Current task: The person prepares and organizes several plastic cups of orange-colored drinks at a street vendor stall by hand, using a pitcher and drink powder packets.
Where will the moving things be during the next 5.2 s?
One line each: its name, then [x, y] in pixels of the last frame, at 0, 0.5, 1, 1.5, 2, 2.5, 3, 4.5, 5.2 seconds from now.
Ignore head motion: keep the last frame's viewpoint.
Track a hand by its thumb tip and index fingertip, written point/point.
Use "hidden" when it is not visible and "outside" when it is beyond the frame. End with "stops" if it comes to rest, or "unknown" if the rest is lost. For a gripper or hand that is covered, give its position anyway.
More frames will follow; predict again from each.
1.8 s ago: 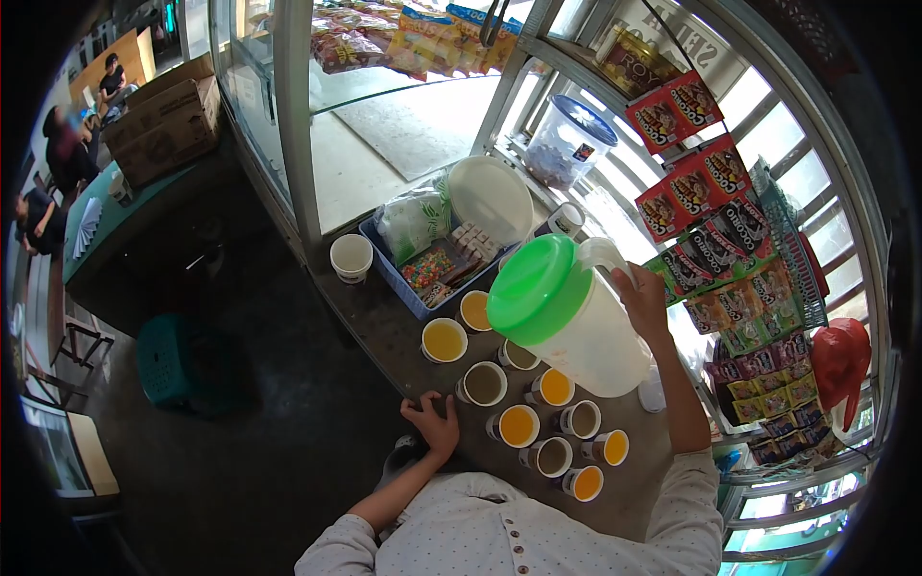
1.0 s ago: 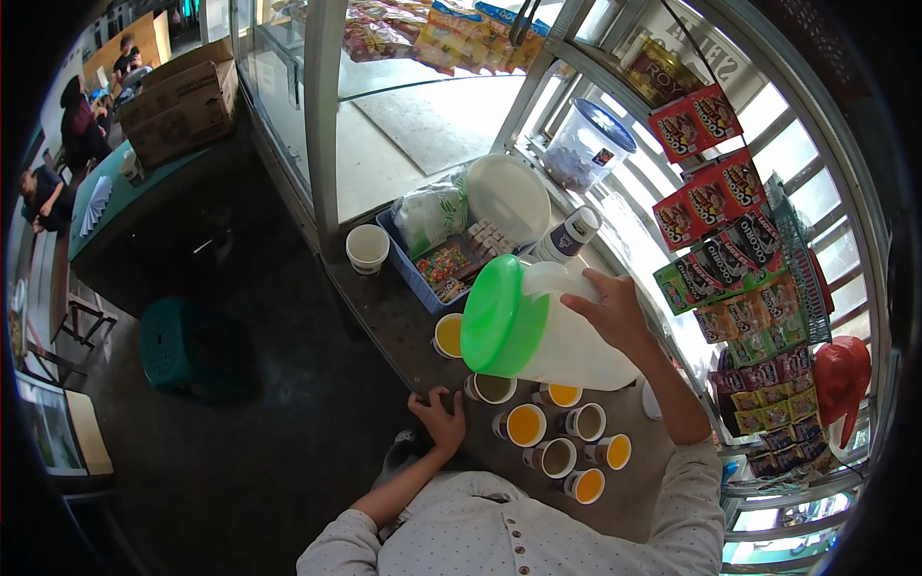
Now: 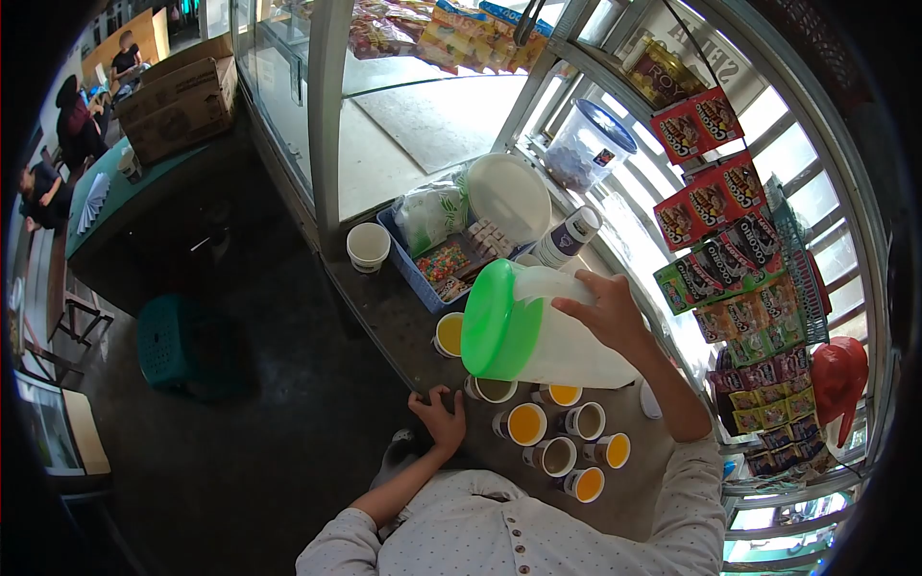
plastic pitcher with green lid: [545, 327] [544, 326] [564, 329] [581, 353] [577, 358] [579, 358] [586, 365] [598, 379] [631, 430]
right hand: [550, 305]/[571, 283] [561, 303]/[576, 287] [610, 301]/[614, 296] [607, 333]/[618, 316] [590, 343]/[606, 319] [588, 345]/[608, 315] [598, 353]/[616, 330] [645, 370]/[649, 347] [650, 433]/[667, 401]

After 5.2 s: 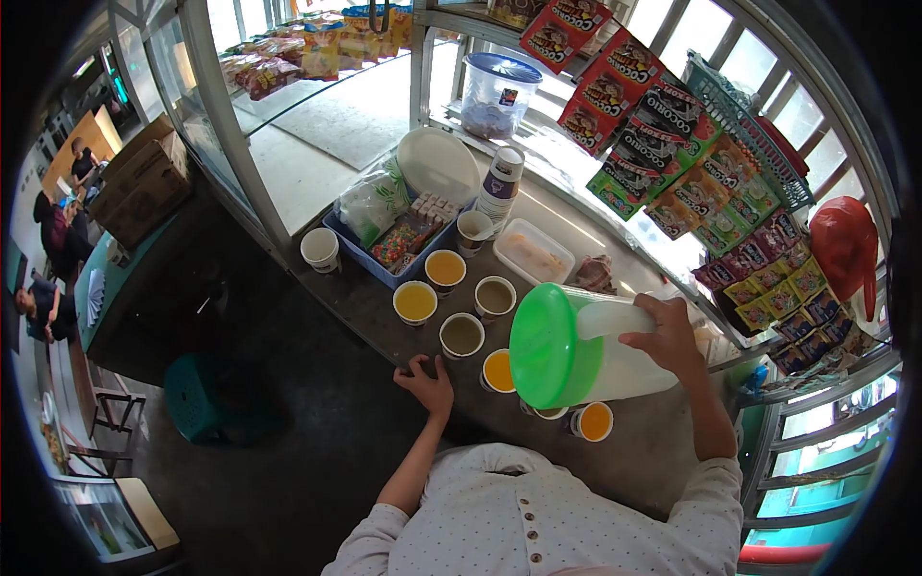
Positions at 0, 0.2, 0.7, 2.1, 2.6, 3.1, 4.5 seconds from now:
plastic pitcher with green lid: [592, 347] [590, 350] [585, 352] [583, 352] [580, 349] [602, 353] [627, 376]
right hand: [612, 346]/[629, 308] [598, 353]/[619, 317] [583, 356]/[606, 317] [566, 357]/[593, 322] [567, 355]/[593, 319] [638, 345]/[658, 308] [612, 394]/[638, 357]

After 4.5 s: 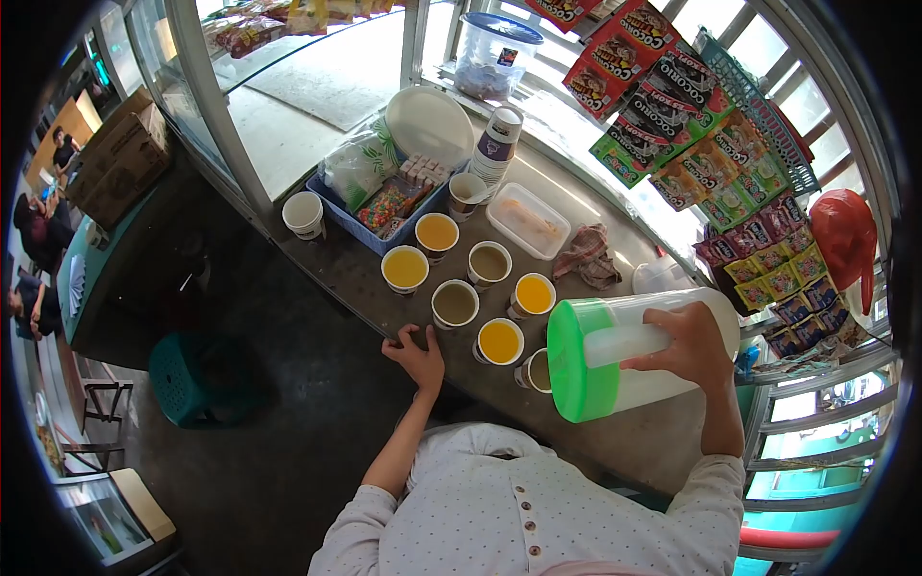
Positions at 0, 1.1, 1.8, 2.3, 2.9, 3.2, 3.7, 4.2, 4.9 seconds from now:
plastic pitcher with green lid: [637, 351] [678, 377] [692, 377] [698, 378] [684, 401] [714, 408] [741, 420] [735, 411] [738, 410]
left hand: [429, 329]/[414, 329] [429, 330]/[414, 329] [430, 330]/[414, 330] [429, 330]/[414, 331] [427, 329]/[411, 329] [443, 365]/[431, 364] [491, 405]/[474, 404] [511, 412]/[486, 410] [436, 435]/[438, 444]
right hand: [622, 370]/[647, 331] [700, 389]/[720, 352] [669, 420]/[687, 381] [676, 420]/[696, 382] [737, 409]/[734, 394] [761, 447]/[747, 434] [762, 456]/[748, 451] [742, 446]/[733, 445] [728, 428]/[736, 432]

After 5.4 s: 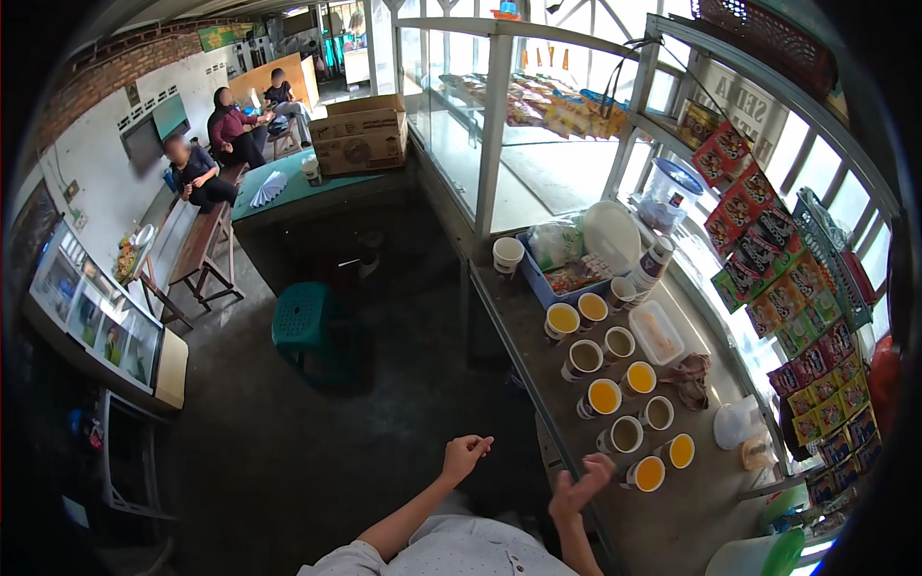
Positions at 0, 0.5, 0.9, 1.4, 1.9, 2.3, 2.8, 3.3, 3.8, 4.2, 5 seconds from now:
left hand: [492, 438]/[487, 450] [446, 426]/[442, 438] [478, 408]/[477, 424] [526, 375]/[518, 389] [532, 360]/[524, 367] [518, 295]/[510, 290] [536, 328]/[541, 308] [553, 342]/[560, 314] stops
right hand: [562, 473]/[586, 465] [503, 445]/[514, 435] [478, 431]/[478, 424] [523, 386]/[519, 387] [528, 372]/[522, 374] [523, 346]/[519, 346] [537, 396]/[537, 396] [555, 366]/[582, 379] [568, 351]/[591, 366] [561, 346]/[585, 361] [547, 354]/[581, 367]

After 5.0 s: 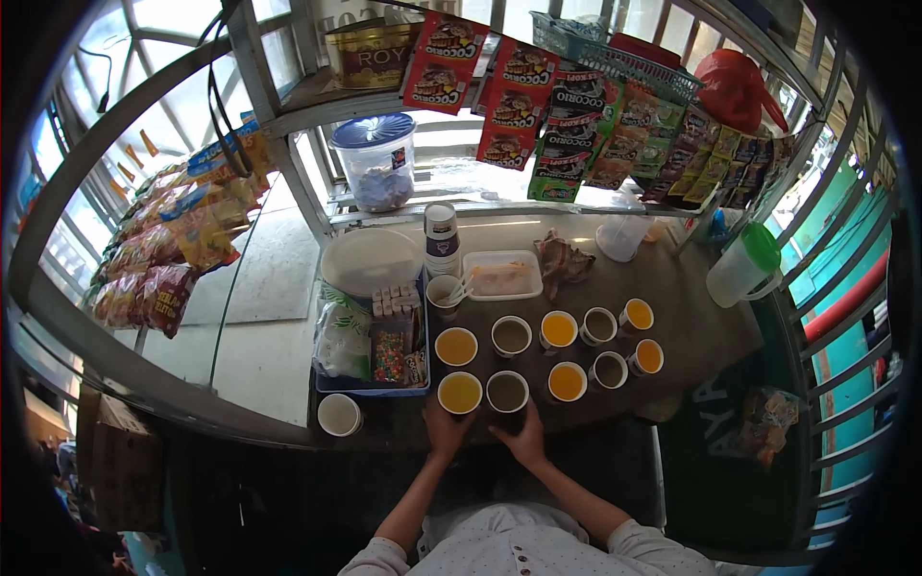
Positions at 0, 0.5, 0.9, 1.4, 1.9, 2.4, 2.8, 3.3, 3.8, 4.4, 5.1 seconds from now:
cup of brown drink: [511, 336] [511, 336] [511, 336] [509, 339] [503, 347] stops
left hand: [476, 411]/[448, 388] [483, 440]/[451, 429] [521, 413]/[483, 410] [520, 411]/[487, 408] [521, 411]/[489, 409] [521, 410]/[487, 409] [521, 410]/[487, 410] [523, 421]/[483, 424] [527, 432]/[483, 437] [545, 434]/[519, 436] [576, 394]/[544, 381]
right hand: [492, 426]/[522, 393] [564, 383]/[542, 348] [528, 355]/[487, 321] [526, 354]/[491, 331] [522, 361]/[487, 339] [520, 365]/[484, 342] [517, 357]/[480, 326] [476, 367]/[435, 336] [474, 365]/[436, 341] [557, 341]/[515, 315] [576, 345]/[544, 326]

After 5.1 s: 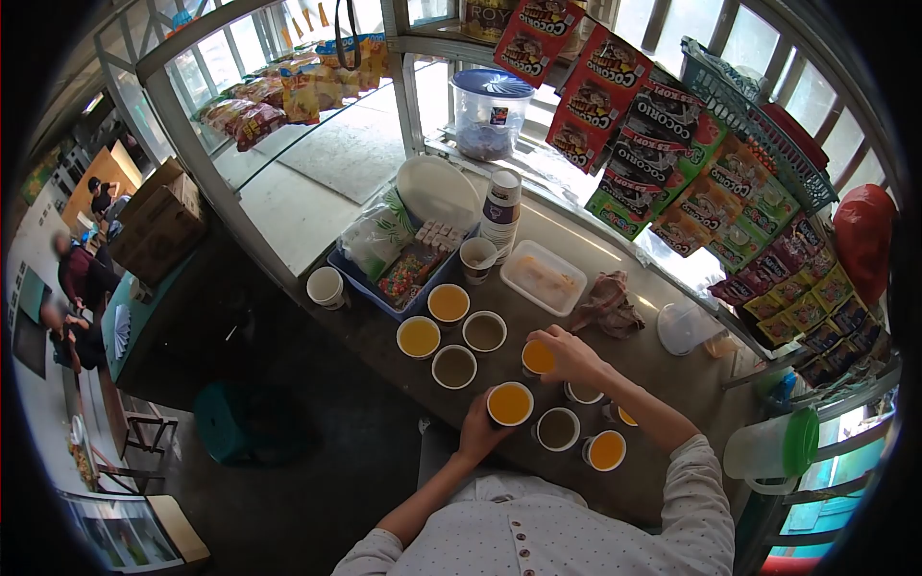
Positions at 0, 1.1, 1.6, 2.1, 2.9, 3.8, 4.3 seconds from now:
cup of orange drink: [509, 405] [488, 398] [488, 397] [488, 397] [498, 397] stops
cup of orange drink: [540, 357] [517, 357] stops
left hand: [514, 424]/[495, 387] [497, 417]/[477, 390] [499, 415]/[476, 388] [498, 415]/[477, 389] [548, 451]/[539, 419] [508, 416]/[478, 392] [504, 417]/[483, 390]
right hand: [545, 380]/[531, 339] [520, 379]/[510, 339] [520, 382]/[511, 335] [543, 386]/[537, 329] [590, 410]/[579, 363] [579, 409]/[561, 364] [586, 408]/[574, 367]

